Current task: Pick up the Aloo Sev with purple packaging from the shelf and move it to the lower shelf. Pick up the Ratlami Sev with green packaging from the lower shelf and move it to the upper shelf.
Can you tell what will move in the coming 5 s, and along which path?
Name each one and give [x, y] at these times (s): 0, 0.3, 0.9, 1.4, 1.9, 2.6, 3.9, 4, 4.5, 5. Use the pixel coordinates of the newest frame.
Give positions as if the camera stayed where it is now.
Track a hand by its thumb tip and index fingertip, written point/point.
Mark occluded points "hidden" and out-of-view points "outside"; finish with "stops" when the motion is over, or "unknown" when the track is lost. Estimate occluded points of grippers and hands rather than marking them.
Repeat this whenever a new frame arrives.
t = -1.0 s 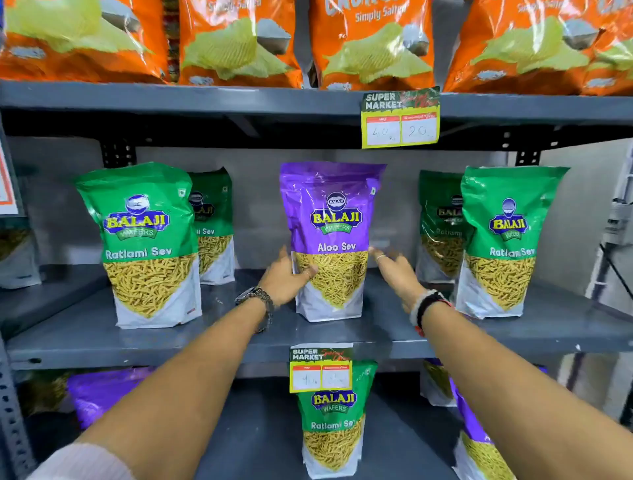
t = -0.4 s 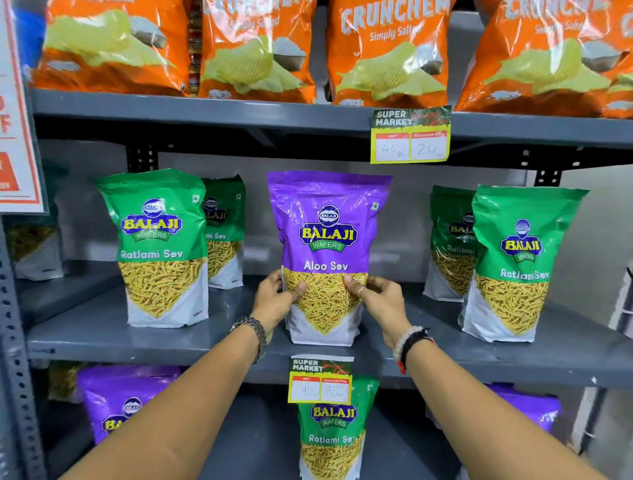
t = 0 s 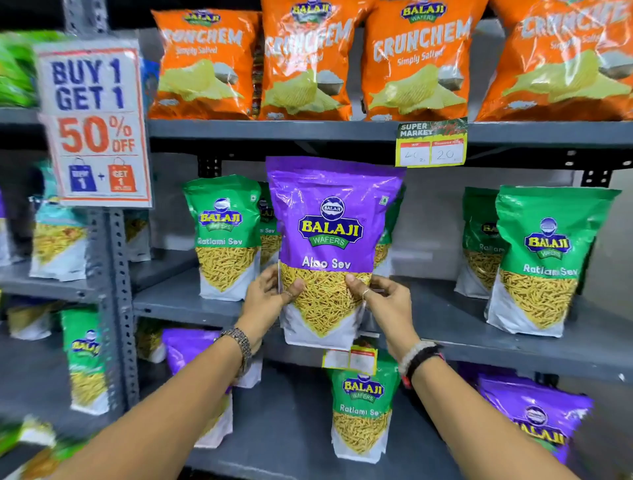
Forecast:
purple Balaji Aloo Sev packet: [329, 253] [299, 315] [287, 403] stops
green Balaji Ratlami Sev packet: [361, 409] [361, 409] [361, 409] [361, 409] [361, 409] [366, 412] [441, 267] [435, 263] [413, 255] [371, 250]
left hand: [303, 284]/[290, 267] [272, 353]/[262, 329] [267, 435]/[258, 410] [262, 427]/[260, 404] [274, 463]/[281, 458] [353, 418]/[347, 411] [431, 282]/[418, 280] [425, 276]/[413, 271] [413, 297]/[384, 262] [366, 288]/[347, 261]
right hand: [347, 277]/[355, 280] [318, 344]/[325, 350] [295, 424]/[307, 424] [296, 418]/[303, 411] [362, 456]/[367, 461] [375, 430]/[384, 426] [467, 294]/[481, 290] [460, 289]/[474, 285] [414, 296]/[431, 284] [373, 288]/[390, 277]

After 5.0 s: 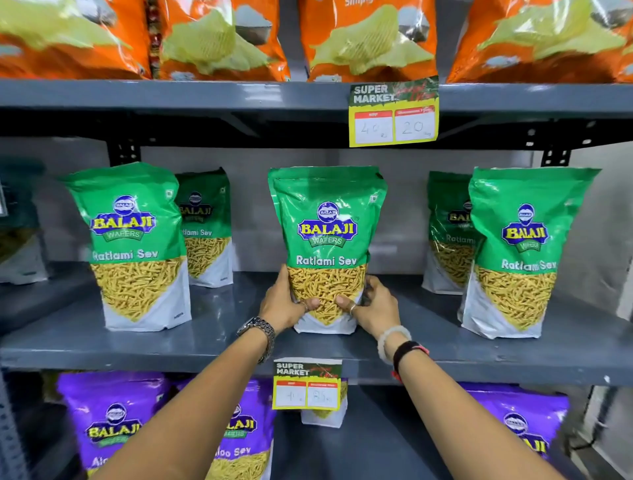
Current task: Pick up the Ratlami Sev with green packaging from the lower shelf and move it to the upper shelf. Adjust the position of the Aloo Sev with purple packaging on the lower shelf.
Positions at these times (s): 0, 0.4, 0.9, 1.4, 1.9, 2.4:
purple Balaji Aloo Sev packet: [238, 437] [238, 437] [238, 437] [234, 436] [269, 437] [319, 438]
left hand: [323, 300]/[299, 267] [293, 311]/[277, 287] [218, 444]/[212, 440] outside/[201, 454] [259, 477]/[243, 457] [307, 475]/[292, 458]
right hand: [332, 300]/[352, 284] [354, 311]/[368, 290] [332, 442]/[335, 440] [266, 473]/[276, 452] [297, 470]/[302, 455] [346, 476]/[350, 462]

